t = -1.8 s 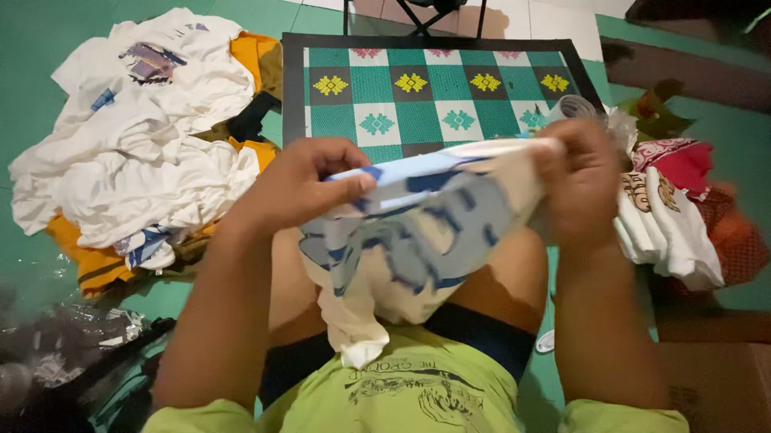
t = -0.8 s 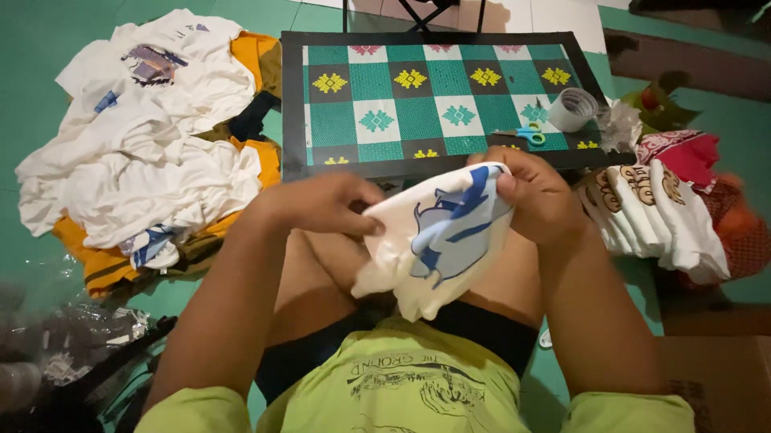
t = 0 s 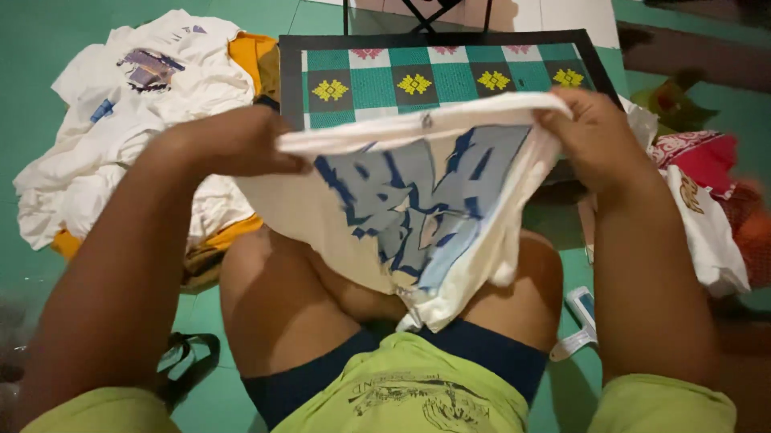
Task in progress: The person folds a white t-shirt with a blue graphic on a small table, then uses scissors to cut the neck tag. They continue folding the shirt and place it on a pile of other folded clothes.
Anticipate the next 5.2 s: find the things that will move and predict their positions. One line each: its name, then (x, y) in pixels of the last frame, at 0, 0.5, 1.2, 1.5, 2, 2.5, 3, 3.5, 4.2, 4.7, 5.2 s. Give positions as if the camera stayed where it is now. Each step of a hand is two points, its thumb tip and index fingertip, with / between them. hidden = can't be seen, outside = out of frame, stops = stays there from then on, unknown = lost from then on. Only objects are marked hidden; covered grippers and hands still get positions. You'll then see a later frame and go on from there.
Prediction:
white t-shirt with blue BLA BLA graphic: (410, 204) (396, 167) (390, 144) (393, 146) (392, 146) (396, 144) (397, 143) (398, 142) (394, 130) (395, 124) (396, 123)
left hand: (303, 172)/(286, 168) (297, 59)/(300, 63) (392, 124)/(372, 96) (373, 132)/(350, 108) (376, 144)/(360, 119) (390, 195)/(381, 145) (386, 200)/(381, 143) (386, 171)/(375, 135) (366, 118)/(356, 91) (357, 113)/(350, 91) (308, 170)/(300, 181)
right hand: (539, 110)/(524, 121) (478, 62)/(487, 68) (398, 136)/(392, 109) (411, 152)/(427, 118) (415, 151)/(429, 117) (420, 177)/(428, 121) (433, 189)/(427, 123) (446, 175)/(432, 125) (436, 114)/(429, 89) (440, 118)/(442, 102) (493, 160)/(497, 159)

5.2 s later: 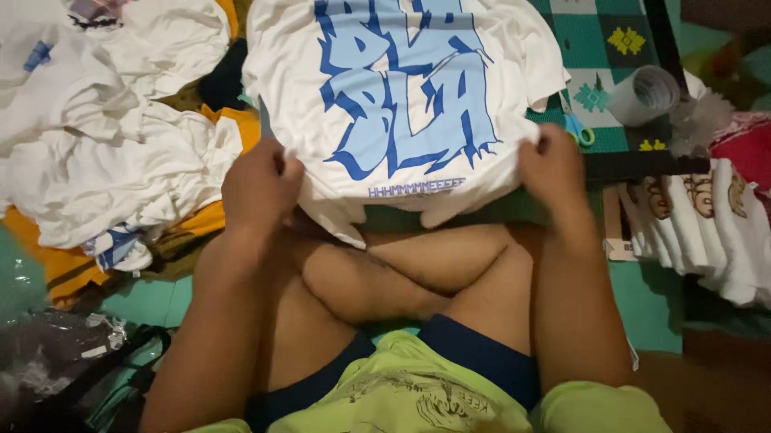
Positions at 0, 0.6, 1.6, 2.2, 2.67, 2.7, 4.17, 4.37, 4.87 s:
white t-shirt with blue BLA BLA graphic: (404, 96) (397, 99) (397, 94) (394, 93) (395, 91) (395, 91) (417, 63) (416, 97) (406, 96)
left hand: (293, 156)/(284, 168) (278, 133)/(272, 113) (355, 93)/(344, 57) (380, 128)/(345, 58) (309, 4)/(302, 0) outside outside (289, 16)/outside (285, 20)/(276, 26)
right hand: (519, 145)/(524, 143) (526, 132)/(521, 123) (430, 100)/(433, 56) (422, 120)/(432, 58) (480, 14)/(477, 19) (481, 4)/(480, 7) outside (530, 4)/(541, 0) (476, 77)/(477, 72)

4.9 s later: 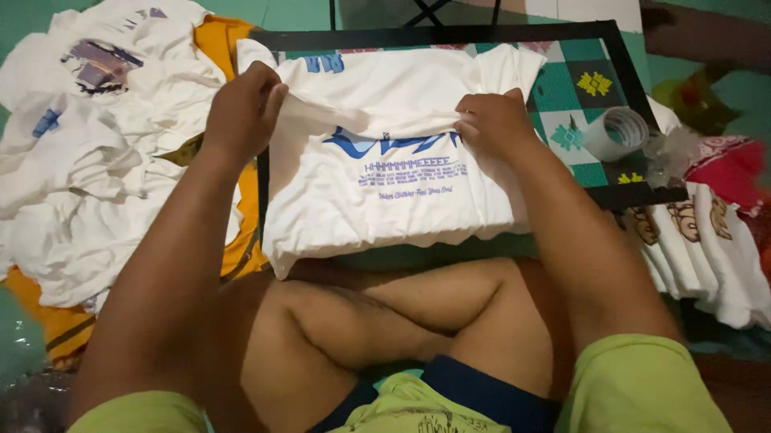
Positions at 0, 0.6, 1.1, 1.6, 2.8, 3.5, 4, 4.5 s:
white t-shirt with blue BLA BLA graphic: (395, 144) (411, 164) (418, 183) (412, 178) (401, 151) stops
scissors with blue and green handles: (552, 165) (552, 165) (552, 165) (552, 165) (552, 165) (552, 165) (578, 167) (646, 142)
left hand: (282, 85)/(273, 91) (257, 171)/(263, 174) (287, 267)/(288, 242) (291, 117)/(298, 113) (300, 210)/(297, 197) stops
right hand: (459, 124)/(460, 118) (587, 164)/(585, 157) (532, 250)/(541, 242) (489, 105)/(485, 98) (553, 160)/(567, 141) (487, 143)/(485, 138) (575, 172)/(584, 162) (563, 119)/(568, 105)

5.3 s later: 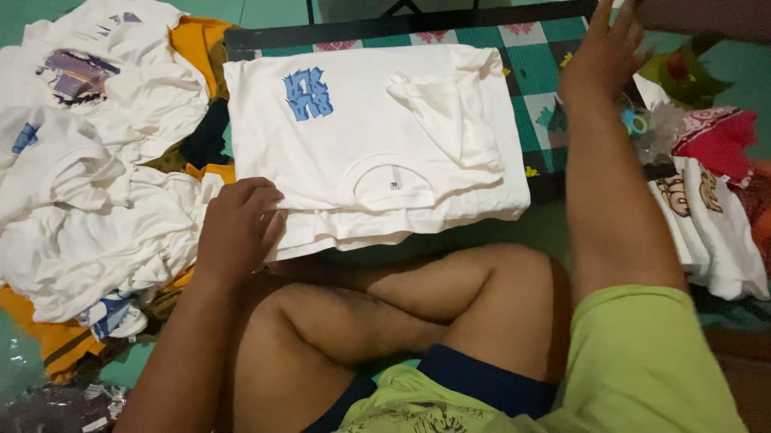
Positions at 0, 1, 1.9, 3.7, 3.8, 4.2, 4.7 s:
white t-shirt with blue BLA BLA graphic: (377, 144) (380, 145) (386, 150) hidden outside (393, 134) (368, 136)
left hand: (278, 215)/(277, 199) (263, 206)/(266, 198) (241, 191)/(243, 189) unknown
right hand: (576, 65)/(588, 15) (498, 166)/(496, 140) (539, 140)/(538, 138) unknown

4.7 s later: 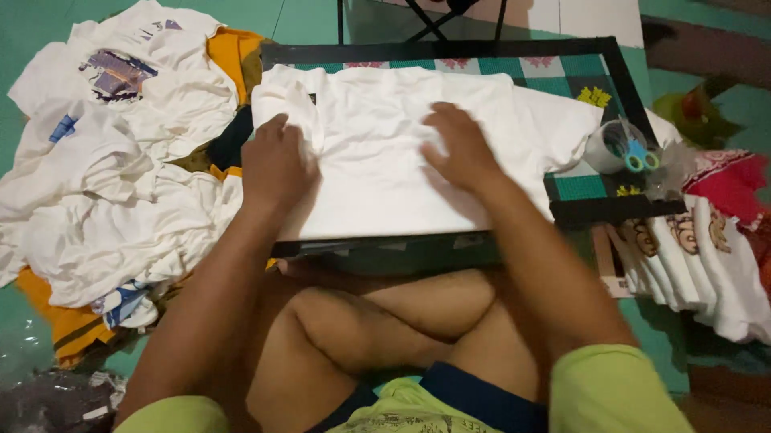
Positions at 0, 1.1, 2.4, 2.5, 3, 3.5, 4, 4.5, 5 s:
white t-shirt with blue BLA BLA graphic: (392, 150) (401, 162) (387, 152) (383, 153) (379, 155) (409, 148) (458, 147) (475, 148) (455, 149)
left hand: (307, 163)/(288, 132) (252, 122)/(249, 134) (246, 117)/(248, 133) (237, 131)/(245, 137) (211, 139)/(213, 140) (268, 75)/(267, 71) (477, 57)/(464, 35) (491, 96)/(472, 65) (436, 174)/(414, 137)
right hand: (424, 151)/(427, 127) (356, 173)/(362, 136) (274, 255)/(277, 209) (273, 253)/(273, 219) (288, 221)/(285, 216) (373, 178)/(369, 185) (499, 191)/(499, 194) (541, 197)/(542, 202) (563, 89)/(575, 88)

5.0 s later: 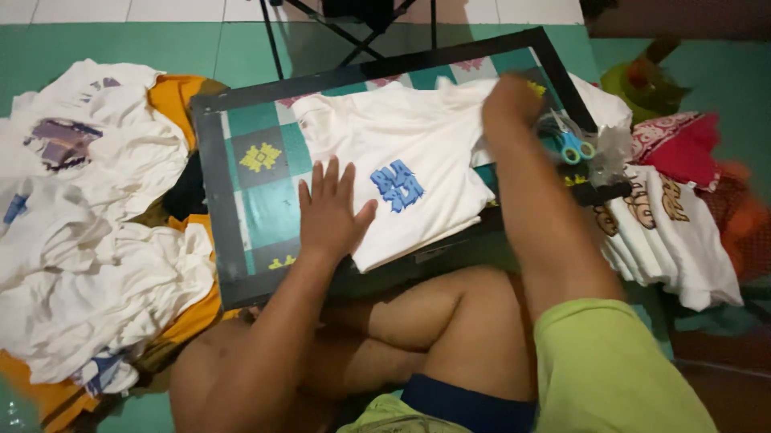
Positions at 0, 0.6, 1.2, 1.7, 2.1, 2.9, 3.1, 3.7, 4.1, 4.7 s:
white t-shirt with blue BLA BLA graphic: (398, 168) (401, 177) (344, 229) (333, 189) (331, 183) (340, 186) (335, 182) (323, 186) stops
left hand: (376, 202)/(350, 167) (368, 271)/(375, 256) (240, 109)/(240, 113) (361, 161)/(332, 152) (383, 206)/(371, 209) (416, 266)/(427, 235) (406, 262)/(410, 228) (405, 258)/(362, 205) (306, 224)/(276, 205) (309, 227)/(308, 219)
right hand: (496, 90)/(509, 87) (456, 252)/(430, 225) (429, 157)/(424, 156) (400, 168)/(416, 153) (424, 218)/(422, 221) (449, 200)/(451, 186) (422, 182)/(423, 167) (392, 166)/(386, 160) (378, 175)/(392, 147) (347, 217)/(341, 186)

